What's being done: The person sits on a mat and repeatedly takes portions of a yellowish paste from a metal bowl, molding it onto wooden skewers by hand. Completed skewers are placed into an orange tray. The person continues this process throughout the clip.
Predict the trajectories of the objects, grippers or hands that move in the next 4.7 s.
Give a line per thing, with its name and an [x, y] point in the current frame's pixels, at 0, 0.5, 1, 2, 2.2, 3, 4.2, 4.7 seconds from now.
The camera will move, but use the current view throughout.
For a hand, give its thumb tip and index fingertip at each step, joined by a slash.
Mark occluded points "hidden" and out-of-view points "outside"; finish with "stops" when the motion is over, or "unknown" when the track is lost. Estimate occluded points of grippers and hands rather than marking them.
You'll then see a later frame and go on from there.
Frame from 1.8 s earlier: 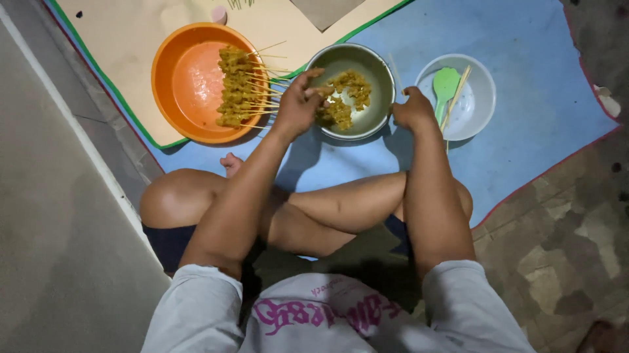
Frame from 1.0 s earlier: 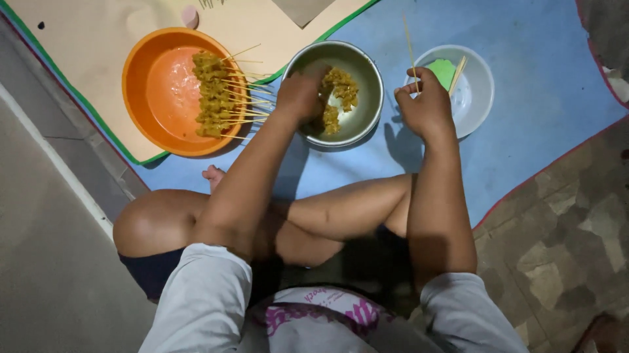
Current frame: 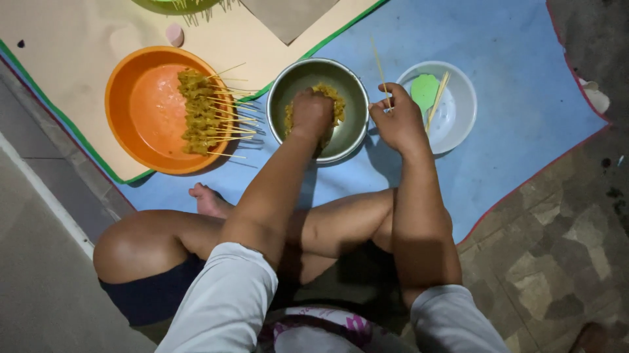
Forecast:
wooden skewer: [381, 75] [382, 74] [387, 75] [402, 93] [421, 118] [576, 305] [396, 107] [382, 129]
small portion of yellow paste: hidden hidden hidden [332, 95] [342, 104] [340, 73] [311, 84] [315, 90]
left hand: [334, 114]/[326, 109] [333, 118]/[328, 112] [334, 116]/[332, 118] [335, 105]/[338, 96] [343, 111]/[343, 96] [345, 74]/[338, 59] [316, 93]/[306, 68] [318, 96]/[317, 83]
right hand: [374, 106]/[381, 89] [373, 105]/[382, 88] [376, 103]/[384, 87] [388, 125]/[399, 107] [405, 147]/[415, 126] [541, 326]/[550, 311] [382, 122]/[393, 102] [367, 137]/[383, 120]

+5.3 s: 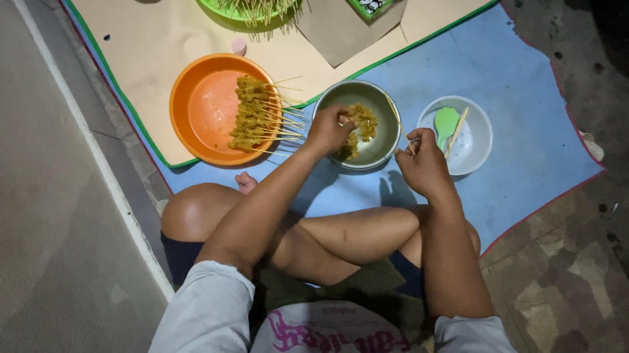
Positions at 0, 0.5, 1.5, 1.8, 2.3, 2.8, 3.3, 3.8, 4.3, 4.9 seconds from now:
wooden skewer: [411, 148] [411, 146] [383, 118] [381, 119] [380, 120] [380, 121] [380, 123] [377, 126] stops
small portion of yellow paste: [348, 120] [349, 113] [346, 104] [347, 105] [348, 105] [351, 108] [353, 110] [354, 113] stops
left hand: [350, 121]/[349, 112] [353, 116]/[353, 110] [349, 109]/[349, 96] [349, 107]/[350, 98] [350, 106]/[352, 98] [354, 108]/[356, 103] [355, 110]/[356, 107] [358, 116]/[357, 112] [361, 120]/[355, 119] [363, 122]/[356, 124]
right hand: [399, 153]/[410, 140] [399, 152]/[410, 140] [418, 137]/[413, 131] [418, 136]/[411, 132] [417, 136]/[412, 132] [416, 137]/[411, 134] [415, 138]/[409, 134] [413, 138]/[404, 136] stops

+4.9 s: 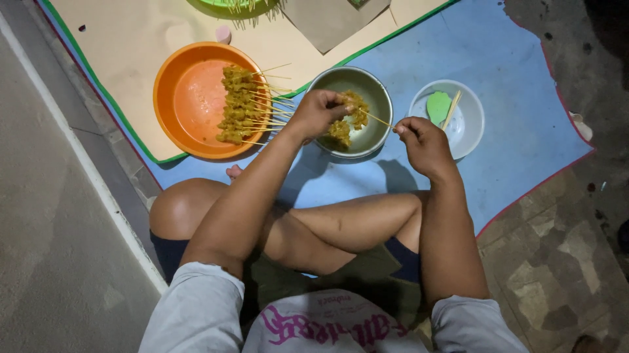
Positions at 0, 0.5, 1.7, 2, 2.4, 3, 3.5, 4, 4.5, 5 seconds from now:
wooden skewer: [369, 114] [369, 117] [365, 105] [362, 106] [358, 105] stops
small portion of yellow paste: [349, 104] [349, 109] [348, 91] [350, 95] [353, 99] [354, 102] [355, 105] stops
left hand: [356, 109]/[349, 111] [352, 112]/[350, 114] [351, 90]/[349, 90] [351, 97]/[349, 101] [358, 103]/[351, 105] [358, 110]/[352, 108] [360, 110]/[353, 110] [362, 114]/[356, 111] stops
right hand: [402, 124]/[396, 127] [398, 126]/[397, 126] [388, 125]/[387, 122] [386, 127]/[382, 127] [380, 126]/[373, 129] [378, 127]/[371, 132] [378, 128]/[371, 134] [378, 128]/[373, 135] [376, 130]/[372, 133] [373, 129]/[371, 130]

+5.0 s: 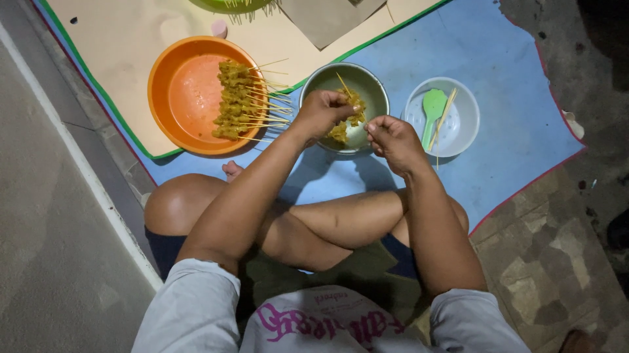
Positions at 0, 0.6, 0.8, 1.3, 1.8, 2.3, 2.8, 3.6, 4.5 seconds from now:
metal bowl: [344, 109] [344, 109] [344, 109] [344, 109] [344, 109] [344, 109] [344, 109] [344, 114] [337, 140]
wooden skewer: [353, 102] [350, 102] [351, 101] [361, 97] [372, 98] [368, 100] [367, 101] [372, 99] [376, 101]
small portion of yellow paste: [355, 106] [355, 109] [356, 109] [364, 102] [375, 102] [372, 104] [370, 105] [376, 105] [377, 102]
left hand: [359, 110]/[352, 112] [356, 108]/[353, 111] [356, 106]/[352, 111] [352, 98]/[352, 99] [337, 131]/[342, 117] [341, 147]/[344, 140] [345, 143]/[346, 130] [334, 159]/[349, 141] [333, 185]/[333, 173]
right hand: [370, 127]/[368, 128] [367, 126]/[367, 126] [369, 125]/[366, 127] [378, 122]/[375, 123] [392, 119]/[390, 121] stops

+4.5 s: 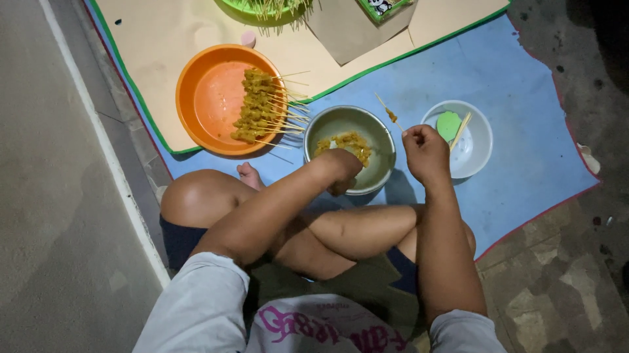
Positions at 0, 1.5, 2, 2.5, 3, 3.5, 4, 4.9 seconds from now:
left hand: [342, 194]/[343, 182] [337, 145]/[345, 130] [339, 170]/[336, 171] [343, 170]/[337, 170] [336, 170]/[326, 172] [341, 169]/[338, 167] [338, 169]/[330, 169] [344, 163]/[344, 163]

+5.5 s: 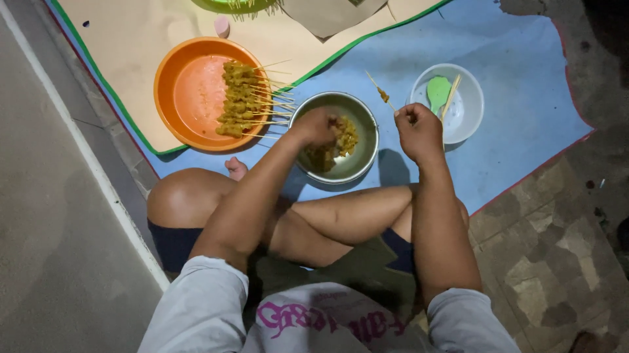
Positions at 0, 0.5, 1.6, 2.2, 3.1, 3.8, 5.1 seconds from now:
wooden skewer: [381, 93] [382, 94] [383, 91] [375, 106] [346, 112] stops
small portion of yellow paste: [383, 95] [383, 95] [384, 92] [377, 108] [351, 116] stops
small portion of yellow paste: [336, 127] [334, 121] [341, 102] [331, 94] [316, 87] [321, 90] [321, 92]
left hand: [334, 133]/[330, 134] [333, 130]/[338, 121] [344, 104]/[346, 101] [333, 93]/[333, 86] [318, 88]/[311, 73] [324, 92]/[318, 79] [320, 94]/[319, 83]
right hand: [400, 112]/[398, 115] [399, 114]/[398, 117] [398, 113]/[395, 116] [392, 130]/[390, 130] [371, 130]/[368, 130] stops

